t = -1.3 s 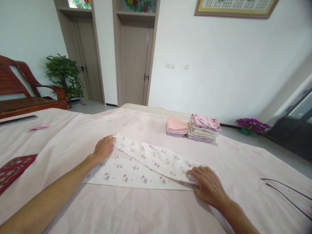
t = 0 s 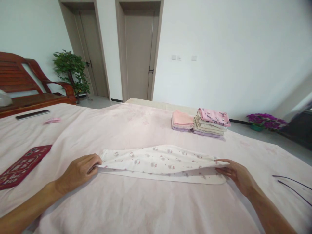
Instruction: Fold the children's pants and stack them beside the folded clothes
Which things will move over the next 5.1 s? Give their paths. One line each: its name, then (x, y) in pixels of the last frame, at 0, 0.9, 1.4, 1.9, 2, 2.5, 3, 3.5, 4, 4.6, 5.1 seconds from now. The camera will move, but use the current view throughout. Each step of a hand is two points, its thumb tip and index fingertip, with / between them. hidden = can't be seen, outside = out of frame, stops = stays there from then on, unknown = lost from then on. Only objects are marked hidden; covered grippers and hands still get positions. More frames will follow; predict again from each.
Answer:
white patterned children's pants: (161, 163) (155, 165) (157, 165) (167, 148) (168, 148) (169, 148) (169, 147) (169, 147) (170, 147) (168, 147) (167, 147)
left hand: (95, 165)/(99, 165) (91, 162)/(97, 162) (106, 152)/(104, 152) (127, 132)/(125, 128) (127, 132)/(125, 128) (124, 133)/(123, 134) (125, 134)/(125, 131) (126, 134)/(124, 134) (126, 131)/(125, 131) (126, 133)/(124, 132) (126, 134)/(123, 132)
right hand: (225, 163)/(219, 161) (218, 163)/(219, 159) (216, 160)/(218, 161) unknown

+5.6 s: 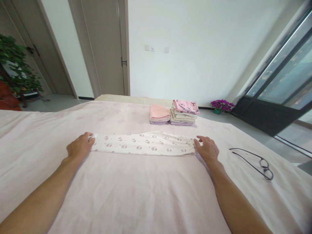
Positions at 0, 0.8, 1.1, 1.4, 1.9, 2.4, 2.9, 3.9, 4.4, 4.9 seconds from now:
white patterned children's pants: (144, 144) (145, 144) (145, 144) (145, 144) (150, 147) (153, 147) (155, 147) (146, 141) stops
left hand: (94, 138)/(92, 136) (111, 145)/(110, 147) (128, 156)/(128, 157) (136, 146)/(133, 151) (154, 132)/(154, 132) (156, 134)/(157, 133) (162, 134)/(160, 135) (165, 142)/(166, 137) (138, 146)/(140, 136) (109, 139)/(109, 132)
right hand: (195, 140)/(197, 138) (177, 150)/(174, 140) (169, 155)/(164, 149) (173, 139)/(170, 137) (174, 141)/(175, 134) (175, 141)/(175, 135) (175, 141)/(174, 136) (173, 144)/(172, 136) stops

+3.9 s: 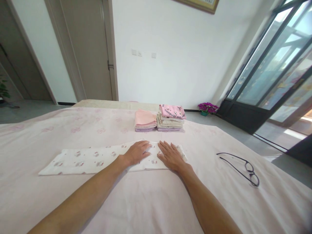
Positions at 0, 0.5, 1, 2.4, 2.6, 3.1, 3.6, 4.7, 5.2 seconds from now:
white patterned children's pants: (117, 156) (117, 156) (117, 156) (117, 156) (117, 156) (117, 162) (113, 163) hidden (115, 161)
left hand: (149, 152)/(152, 146) (117, 161)/(121, 148) (82, 154)/(83, 145) (38, 150)/(44, 151) (47, 151)/(47, 158) (62, 154)/(58, 155) (62, 152)/(61, 153) unknown

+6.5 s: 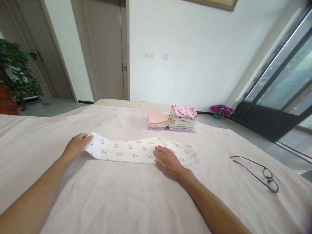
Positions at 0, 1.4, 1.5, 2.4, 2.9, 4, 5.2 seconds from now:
white patterned children's pants: (142, 151) (162, 147) (163, 148) (165, 152) (165, 152) (162, 152) (137, 152)
left hand: (94, 137)/(91, 139) (141, 157)/(149, 146) (141, 157)/(149, 147) (143, 160)/(153, 155) (144, 162)/(154, 159) (144, 147)/(142, 140) (119, 149)/(118, 147)
right hand: (156, 160)/(153, 152) (177, 137)/(176, 134) (181, 138)/(179, 134) (194, 155)/(187, 147) (193, 157)/(187, 147) (184, 147)/(188, 141) (144, 152)/(146, 140)

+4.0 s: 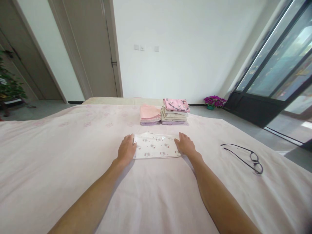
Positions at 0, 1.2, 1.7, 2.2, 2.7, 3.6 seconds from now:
white patterned children's pants: (156, 146) (128, 149) (124, 149) (138, 148) (147, 147) (142, 148)
left hand: (135, 143)/(133, 136) (108, 147)/(108, 146) (111, 141)/(113, 138) (130, 137)/(133, 135) (145, 148)/(145, 139) (136, 144)/(137, 137)
right hand: (176, 139)/(180, 133) (134, 148)/(137, 136) (123, 148)/(123, 144) (136, 142)/(136, 140) (150, 144)/(151, 135) (148, 147)/(150, 137)

